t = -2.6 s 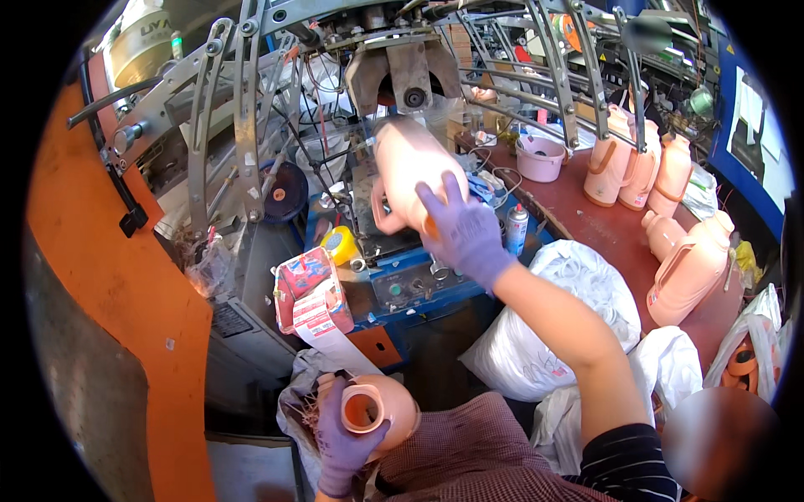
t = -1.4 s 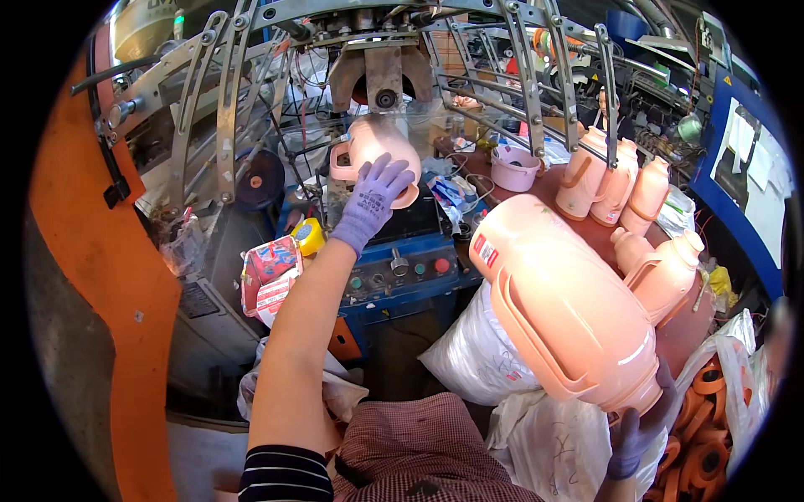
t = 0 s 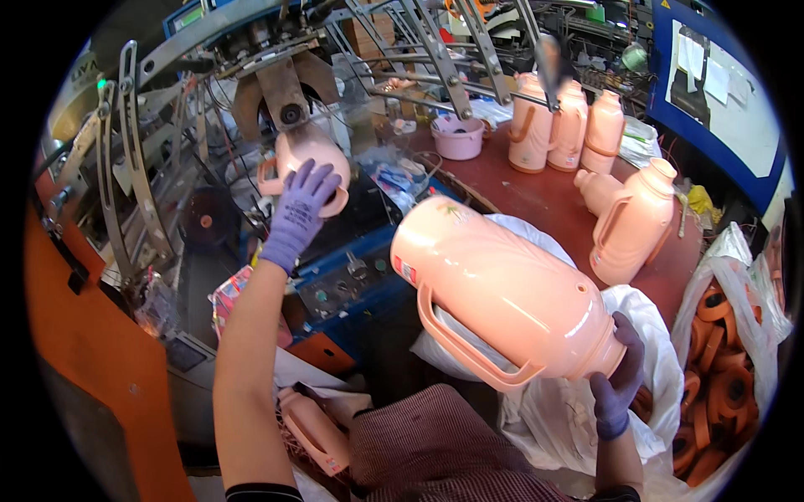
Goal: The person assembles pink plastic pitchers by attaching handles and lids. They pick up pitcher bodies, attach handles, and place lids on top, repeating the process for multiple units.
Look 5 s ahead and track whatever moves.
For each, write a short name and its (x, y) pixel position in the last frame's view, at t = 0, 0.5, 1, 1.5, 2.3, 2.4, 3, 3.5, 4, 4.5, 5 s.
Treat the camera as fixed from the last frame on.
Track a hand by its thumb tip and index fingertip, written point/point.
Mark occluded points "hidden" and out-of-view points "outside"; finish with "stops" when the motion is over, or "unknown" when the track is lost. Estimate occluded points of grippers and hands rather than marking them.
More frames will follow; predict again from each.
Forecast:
pink pitcher body: (505, 295) (521, 295) (511, 442) (406, 365) (327, 366) (321, 370) (389, 398) (398, 414) (417, 396) (416, 418) (409, 421)
orange round lid: hidden hidden hidden hidden (461, 467) (463, 464) (401, 317) (454, 383) (500, 344) (495, 437) (494, 439)
left hand: (323, 204)/(336, 181) (315, 213)/(328, 174) (513, 461)/(530, 376) (315, 320)/(311, 294) (320, 442)/(350, 439) (315, 448)/(346, 444) (323, 454)/(356, 458) (335, 442)/(353, 430) (330, 429)/(322, 405) (343, 385)/(328, 341) (324, 390)/(306, 339)
right hand: (592, 377)/(619, 333) (582, 414)/(612, 398) (507, 447)/(534, 383) (694, 438)/(713, 415) (486, 474)/(473, 461) (482, 478)/(474, 462) (417, 329)/(413, 305) (473, 447)/(464, 392) (512, 361)/(507, 355) (614, 382)/(614, 375) (696, 357)/(694, 350)

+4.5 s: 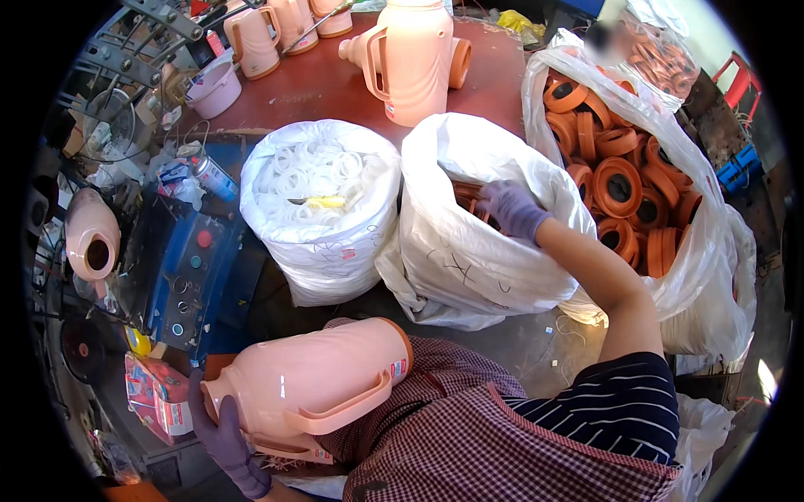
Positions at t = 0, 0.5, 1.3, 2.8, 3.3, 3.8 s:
pink pitcher body: (312, 380) (311, 385) (333, 423) (358, 379) (344, 395) (295, 236)
orange U-shaped handle: hidden (528, 80) (243, 346) (221, 334) (214, 335) (115, 177)
left hand: (227, 402)/(194, 373) (220, 419)/(179, 386) (352, 464)/(298, 418) (262, 409)/(261, 382) (251, 422)/(267, 410) (146, 319)/(159, 297)
right hand: (490, 215)/(487, 208) (566, 147)/(559, 141) (231, 316)/(206, 283) (298, 314)/(321, 325) (273, 319)/(276, 332) (354, 286)/(342, 242)

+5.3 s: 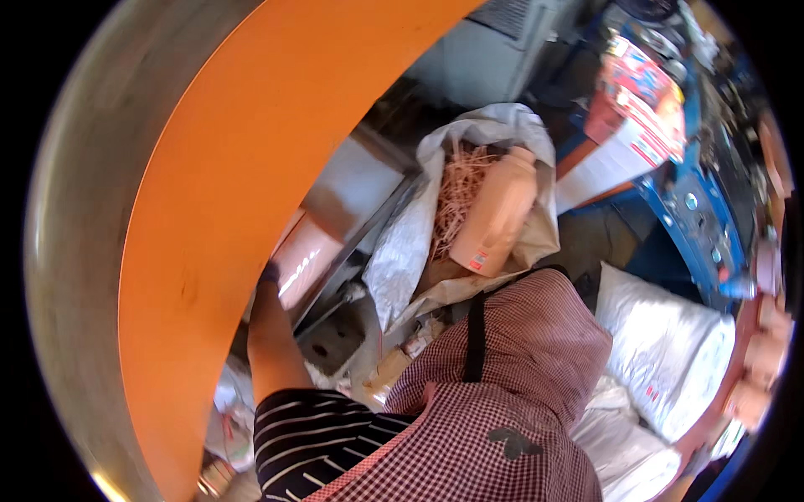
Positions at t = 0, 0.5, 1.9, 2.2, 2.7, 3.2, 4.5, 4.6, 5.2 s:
pink pitcher body: hidden (291, 223) (530, 280) (532, 279) (532, 267) (504, 246) (511, 164) (491, 137) (532, 236)
yellow-handled knife: (687, 373) (687, 373) (687, 373) (687, 373) (687, 373) (687, 373) hidden hidden (686, 350)
red and white sticker: hidden hidden (610, 301) (603, 299) (594, 319) hidden hidden hidden hidden
left hand: (280, 261)/(257, 241) (278, 244)/(266, 230) (547, 338)/(557, 314) (548, 342)/(559, 317) (488, 292)/(483, 251) (510, 141)/(521, 113) (625, 209)/(564, 15) (594, 147)/outside (707, 254)/(691, 85)
right hand: (708, 433)/(707, 433) (660, 176)/(665, 157) (621, 307)/(617, 306) (613, 304)/(612, 304) (591, 327)/(585, 315) (611, 374)/(617, 357) (709, 347)/(710, 338) (696, 355)/(697, 357) (677, 364)/(675, 363)

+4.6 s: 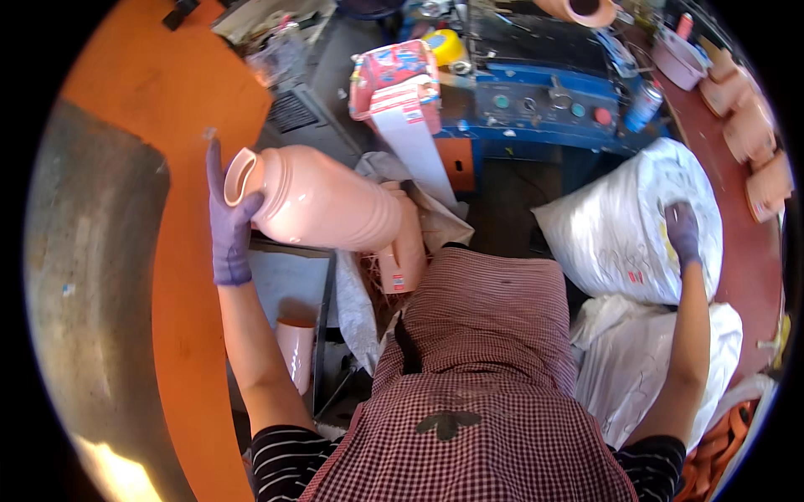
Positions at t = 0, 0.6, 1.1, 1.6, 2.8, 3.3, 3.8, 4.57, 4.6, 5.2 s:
pink pitcher body: (578, 10) (578, 10) (578, 10) (578, 10) (578, 10) (578, 10) outside (683, 279) (676, 294) (667, 334)
pink pitcher body: (317, 201) (355, 245) (458, 251) (451, 265) (478, 245) (488, 244) (450, 233) outside outside outside
white plastic ring: hidden hidden (575, 217) (492, 258) (503, 256) hidden hidden hidden hidden hidden
left hand: (260, 195)/(218, 144) (228, 213)/(277, 107) (449, 269)/(453, 157) (481, 285)/(441, 195) (525, 287)/(484, 202) (539, 294)/(518, 217) (459, 252)/(419, 188) (503, 48)/outside (537, 37)/outside (566, 18)/outside
right hand: (668, 208)/(673, 207) (657, 232)/(657, 232) (584, 221)/(580, 207) (488, 241)/(486, 220) (507, 289)/(494, 274) (522, 293)/(516, 278) (548, 26)/outside (652, 301)/(675, 233) (641, 309)/(661, 245) (640, 325)/(664, 274)

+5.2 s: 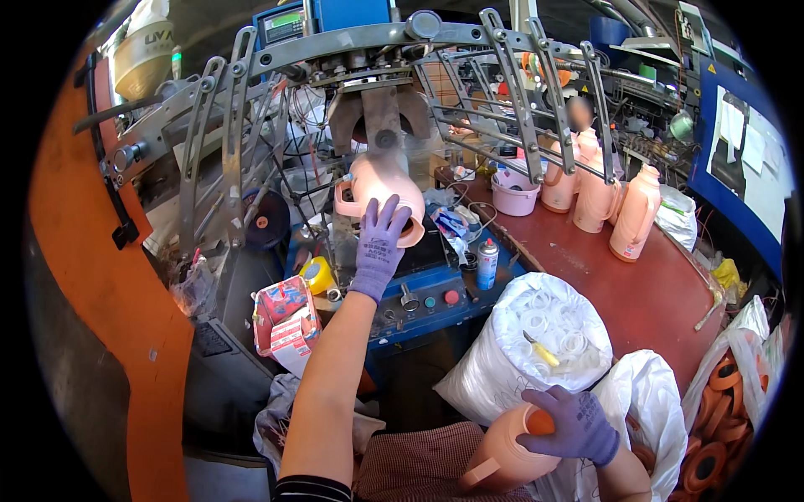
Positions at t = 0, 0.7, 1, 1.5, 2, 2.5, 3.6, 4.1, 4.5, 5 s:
pink pitcher body: (518, 446) (526, 431) (535, 446) (496, 452) (478, 442) (414, 420) (413, 443) (402, 424) (395, 442) (401, 449)
orange round lid: hidden hidden hidden hidden hidden (697, 410) (486, 400) (492, 452) (495, 480) (506, 475)
left hand: (401, 235)/(407, 212) (399, 237)/(401, 214) (388, 243)/(399, 209) (487, 456)/(499, 395) (464, 430)/(461, 374) (336, 418)/(337, 408) (346, 479)/(332, 458) (339, 450)/(322, 399) (386, 412)/(364, 371) (398, 440)/(377, 379)
right hand: (518, 444)/(528, 398) (525, 432)/(535, 388) (527, 443)/(544, 399) (732, 414)/(748, 404) (711, 471)/(716, 470) (707, 401)/(713, 393) (493, 436)/(494, 401) (506, 396)/(498, 390) (617, 413)/(618, 412) (613, 435)/(622, 428)

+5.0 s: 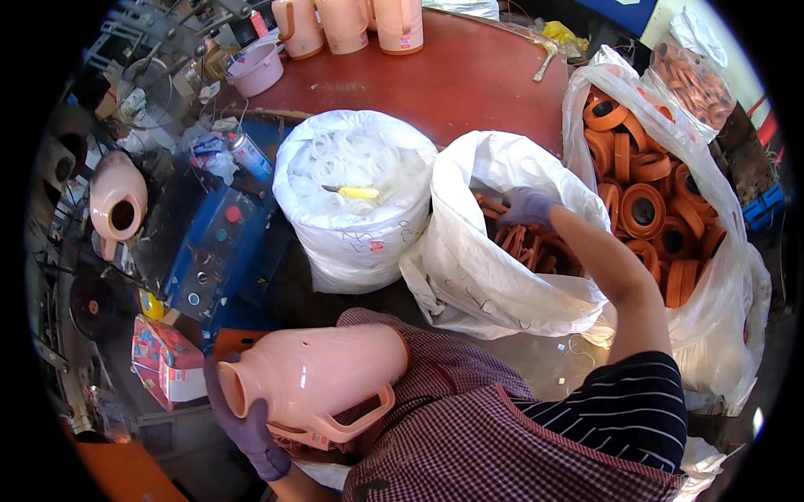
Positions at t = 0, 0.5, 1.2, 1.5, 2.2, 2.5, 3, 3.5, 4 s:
pink pitcher body: (320, 376) (340, 393) (400, 351) (402, 353) (340, 154) (292, 113) (217, 209) stops
orange U-shaped handle: hidden (258, 180) (243, 285) (251, 275) (162, 175) hidden hidden hidden hidden
left hand: (260, 402)/(209, 358) (298, 441)/(216, 404) (261, 379)/(243, 351) (278, 355)/(299, 337) (173, 273)/(183, 255) (286, 387)/(281, 382) outside outside outside
right hand: (504, 223)/(511, 210) (341, 255)/(333, 261) (342, 298)/(321, 320) (347, 298)/(333, 317) (394, 243)/(386, 228) (482, 51)/(481, 43) (429, 48)/(430, 46) (393, 118)/(391, 117) (181, 360)/(173, 359)

